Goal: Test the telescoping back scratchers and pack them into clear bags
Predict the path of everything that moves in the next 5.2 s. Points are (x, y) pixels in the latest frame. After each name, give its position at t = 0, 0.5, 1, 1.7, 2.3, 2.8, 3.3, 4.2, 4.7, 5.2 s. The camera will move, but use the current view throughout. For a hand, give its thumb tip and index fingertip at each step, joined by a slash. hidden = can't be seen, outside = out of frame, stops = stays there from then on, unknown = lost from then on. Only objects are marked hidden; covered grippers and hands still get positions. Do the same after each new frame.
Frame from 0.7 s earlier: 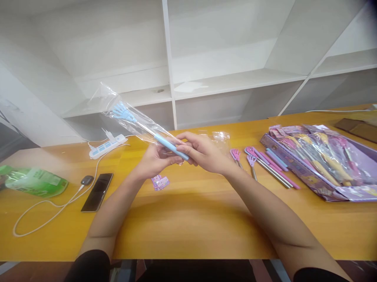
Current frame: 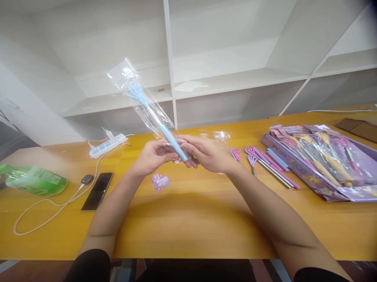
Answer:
blue back scratcher in a clear bag: (158, 122) (178, 136) (178, 154) (175, 161) (172, 178) (171, 180) (171, 179) (173, 181) (174, 183) (173, 184)
small purple label card: (164, 182) (164, 182) (164, 182) (164, 182) (164, 182) (164, 182) (181, 141) (177, 140) (171, 147) (169, 149)
left hand: (182, 157)/(183, 152) (186, 169)/(194, 162) (176, 147)/(175, 136) (170, 138)/(163, 115) (168, 132)/(165, 138) (168, 133)/(164, 138) (167, 133)/(164, 139) (169, 134)/(171, 143) (170, 137)/(173, 146) (167, 135)/(173, 142)
right hand: (179, 144)/(170, 150) (187, 131)/(183, 139) (171, 145)/(177, 152) (169, 159)/(170, 161) (178, 186)/(171, 181) (165, 189)/(164, 182) (178, 145)/(176, 144) (185, 138)/(185, 139) (181, 144)/(173, 144) (178, 147)/(172, 146)

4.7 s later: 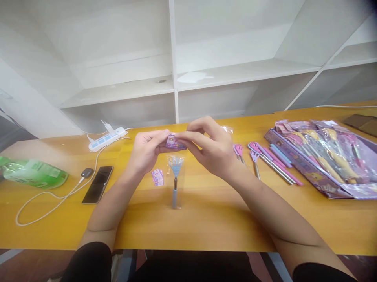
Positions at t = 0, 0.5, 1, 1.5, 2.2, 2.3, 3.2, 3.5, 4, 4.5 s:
blue back scratcher in a clear bag: (176, 179) (175, 179) (174, 177) (174, 175) (184, 168) (186, 167) (177, 165) stops
small purple label card: (174, 141) (171, 143) (170, 147) (169, 146) (186, 142) (187, 140) (176, 135) (177, 136) (178, 135) (181, 137)
left hand: (171, 130)/(175, 140) (169, 128)/(175, 136) (167, 126)/(174, 131) (166, 125)/(173, 131) (187, 140)/(194, 139) (194, 147)/(195, 144) (182, 137)/(185, 140) (184, 139)/(185, 141) (183, 138)/(185, 143) (187, 144)/(189, 147)
right hand: (183, 138)/(175, 137) (181, 141)/(174, 140) (180, 143)/(174, 141) (182, 143)/(181, 145) (191, 125)/(193, 131) (193, 123)/(195, 128) (188, 136)/(184, 138) (190, 137)/(183, 139) (190, 148)/(186, 146) (188, 136)/(186, 131)

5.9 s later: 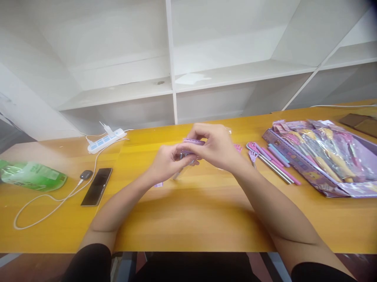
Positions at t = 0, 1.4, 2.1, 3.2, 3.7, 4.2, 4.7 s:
blue back scratcher in a clear bag: (181, 163) (184, 160) (180, 154) (340, 149) (337, 152) stops
small purple label card: (193, 143) (193, 144) (173, 131) hidden hidden hidden hidden
purple telescoping back scratcher: (254, 159) (254, 159) (254, 159) (254, 159) (262, 174) (259, 152) (257, 138)
left hand: (198, 157)/(197, 157) (199, 155)/(197, 158) (182, 135)/(177, 132) (167, 127)/(169, 124) (170, 129)/(171, 126) (171, 131)/(172, 128) (173, 134)/(175, 131)
right hand: (177, 145)/(192, 149) (184, 152)/(189, 145) (185, 163)/(182, 157) (331, 130)/(334, 134) (252, 166)/(261, 173) unknown

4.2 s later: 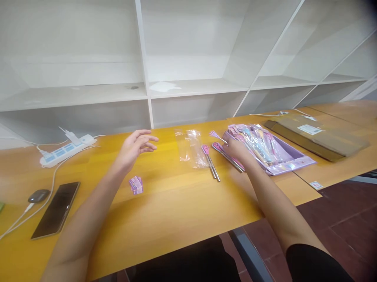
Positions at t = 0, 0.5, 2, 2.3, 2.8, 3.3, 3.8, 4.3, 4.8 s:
purple telescoping back scratcher: (221, 152) (220, 140) (202, 107) (198, 111) (196, 113) (191, 113) (175, 116) (168, 129) (168, 131)
purple handle grip: hidden hidden (135, 141) (135, 141) (135, 141) (135, 140) (113, 138) (101, 145) (105, 147)
left hand: (150, 137)/(151, 134) (152, 139)/(154, 136) (144, 141)/(145, 138) (142, 142)/(146, 136) (140, 143)/(145, 137) (141, 140)/(143, 139) (127, 135)/(125, 133) (122, 140)/(115, 142) (125, 141)/(119, 143)

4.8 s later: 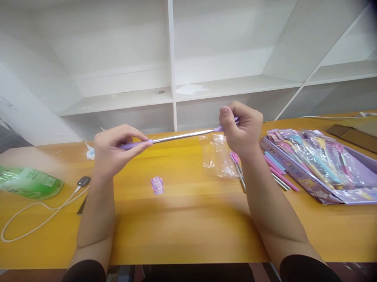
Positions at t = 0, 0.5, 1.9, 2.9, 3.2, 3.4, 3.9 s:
purple telescoping back scratcher: (194, 134) (205, 133) (205, 137) (200, 140) stops
purple handle grip: (134, 146) (143, 148) (153, 152) (158, 153) (160, 153) (160, 153) (166, 153)
left hand: (151, 141)/(145, 143) (160, 142)/(155, 144) (169, 149)/(165, 150) (174, 150)/(170, 152) (176, 150)/(172, 151) (177, 151)/(173, 152) (182, 148)/(177, 150)
right hand: (222, 108)/(225, 127) (237, 101)/(234, 124) (226, 105)/(230, 129) (214, 111)/(220, 133) (210, 113)/(217, 135) stops

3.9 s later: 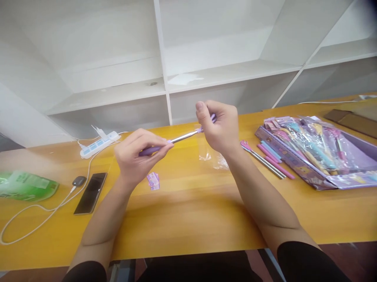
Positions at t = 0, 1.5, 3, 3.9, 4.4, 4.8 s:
purple telescoping back scratcher: (188, 136) (171, 132) (167, 121) (180, 104) (195, 97) (196, 93)
purple handle grip: (154, 150) (150, 140) (129, 130) (92, 122) (74, 122) (71, 117)
left hand: (171, 143)/(166, 146) (158, 144)/(158, 135) (130, 127)/(129, 129) (104, 122)/(104, 122) (87, 122)/(84, 123) (90, 116)/(78, 120)
right hand: (195, 102)/(207, 126) (182, 126)/(182, 131) (199, 111)/(200, 114) (250, 88)/(250, 94) (288, 82)/(288, 86) (302, 79)/(292, 77)

